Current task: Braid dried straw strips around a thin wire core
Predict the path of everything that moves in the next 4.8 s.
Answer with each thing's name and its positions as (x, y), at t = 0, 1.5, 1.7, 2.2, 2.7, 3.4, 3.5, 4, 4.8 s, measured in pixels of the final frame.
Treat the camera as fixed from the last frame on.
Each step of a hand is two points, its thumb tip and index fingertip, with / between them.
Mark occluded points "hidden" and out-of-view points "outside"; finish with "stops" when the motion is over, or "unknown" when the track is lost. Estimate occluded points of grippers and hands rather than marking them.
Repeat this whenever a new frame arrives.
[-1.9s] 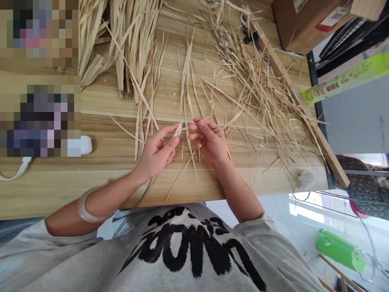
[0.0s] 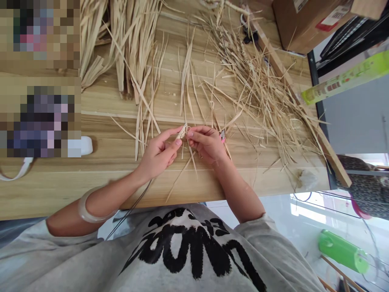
right hand: (187, 133)/(190, 131) (186, 133)/(185, 132) (188, 133)/(186, 132) (188, 139)/(184, 144) (185, 139)/(182, 136) (192, 140)/(180, 138) (191, 140)/(179, 138) (189, 140)/(180, 139) (186, 141)/(181, 142)

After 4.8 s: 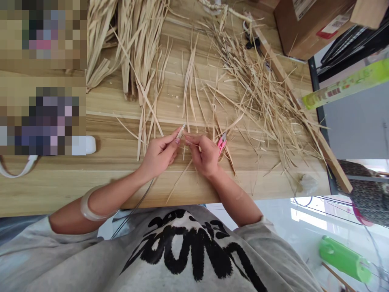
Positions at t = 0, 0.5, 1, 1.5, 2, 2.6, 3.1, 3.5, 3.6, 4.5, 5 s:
pink thread snips: (222, 144) (222, 144) (220, 147) (225, 151) (212, 138) (205, 145) (201, 147) (201, 146) (202, 146) (203, 145) (200, 144)
right hand: (189, 142)/(184, 144) (189, 141)/(186, 143) (225, 132)/(227, 136) (220, 138)/(216, 133) (215, 119)/(215, 116) (198, 131)/(200, 125) (196, 132)/(200, 134) (196, 131)/(203, 131) (197, 130)/(203, 131) (201, 121)/(194, 126) (200, 121)/(193, 126)

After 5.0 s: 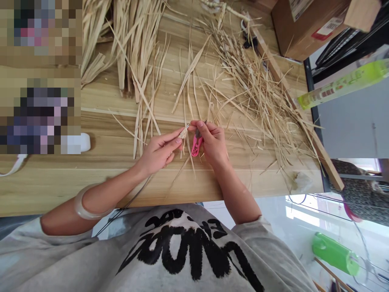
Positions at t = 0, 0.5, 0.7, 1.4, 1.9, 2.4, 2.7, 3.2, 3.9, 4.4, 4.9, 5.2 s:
braided straw piece on wire core: (184, 133) (188, 140) (190, 143) (189, 143) (189, 143) (188, 142) (187, 140) (186, 140) (188, 141) (189, 143) stops
pink thread snips: (197, 142) (195, 139) (196, 138) (195, 131) (196, 131) (192, 132) (193, 128) (192, 128) (193, 130) (197, 128) stops
left hand: (185, 138)/(186, 127) (189, 145)/(194, 134) (192, 149)/(197, 136) (189, 150)/(196, 134) (190, 150)/(198, 136) (190, 149)/(197, 134) (189, 147)/(197, 132) (187, 147)/(194, 129) (188, 149)/(195, 131) (190, 150)/(195, 134) (190, 153)/(196, 138) (190, 153)/(195, 139)
right hand: (198, 119)/(191, 123) (206, 116)/(198, 118) (204, 116)/(197, 118) (210, 113)/(192, 116) (210, 111)/(188, 118) (200, 117)/(183, 122) (202, 116)/(194, 125) (199, 119)/(198, 128) (200, 121)/(202, 132) (208, 119)/(207, 129) (215, 121)/(214, 131) (214, 121)/(212, 130)

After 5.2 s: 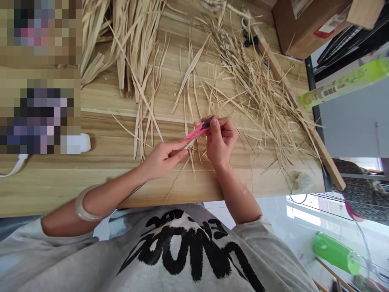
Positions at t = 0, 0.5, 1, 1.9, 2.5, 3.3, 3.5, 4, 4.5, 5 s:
braided straw piece on wire core: (190, 145) (189, 144) (190, 145) (188, 139) (185, 138) (185, 138) (186, 139) (186, 139) (186, 138) (182, 133)
pink thread snips: (199, 131) (197, 129) (199, 128) (195, 121) (202, 122) (219, 117) (223, 116) (217, 123) (216, 125) (204, 121)
left hand: (190, 153)/(195, 138) (191, 152)/(195, 137) (194, 152)/(199, 138) (189, 147)/(194, 131) (188, 145)/(191, 132) (186, 147)/(190, 133) (186, 147)/(190, 133) (185, 147)/(189, 132) (186, 147)/(191, 131) (183, 141)/(186, 126)
right hand: (214, 120)/(213, 130) (209, 119)/(206, 128) (209, 117)/(205, 128) (199, 121)/(194, 123) (195, 126)/(198, 111) unknown

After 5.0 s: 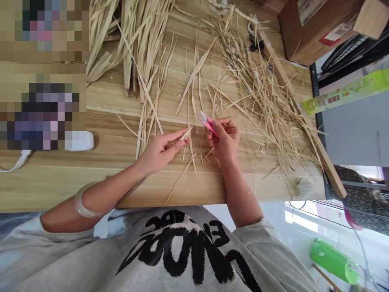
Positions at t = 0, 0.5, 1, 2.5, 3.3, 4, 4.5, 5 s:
pink thread snips: (208, 124) (204, 126) (212, 131) (225, 122) (221, 123) stops
long thin straw strip: hidden hidden hidden hidden hidden hidden (199, 77) (201, 57)
left hand: (187, 142)/(190, 128) (185, 139)/(185, 123) (184, 135)/(189, 123) (185, 139)/(190, 127) stops
right hand: (215, 120)/(214, 125) (196, 130)/(193, 124) (199, 133)/(196, 127) (215, 120)/(216, 113) (199, 128)/(193, 125) (219, 122)/(215, 120) (211, 128)/(211, 131) (214, 122)/(212, 124)

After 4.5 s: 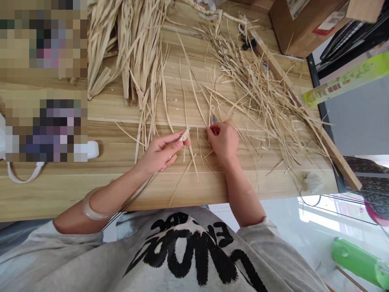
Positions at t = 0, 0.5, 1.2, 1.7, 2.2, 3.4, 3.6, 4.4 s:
long thin straw strip: (193, 81) (192, 63) (271, 74) (268, 193) (255, 174) (243, 195) stops
right hand: (209, 129)/(209, 131) (211, 122)/(209, 125) (212, 120)/(211, 123) (197, 140)/(203, 141) (193, 143)/(197, 146) (190, 144)/(198, 151) (189, 144)/(198, 152) (188, 144)/(197, 154)

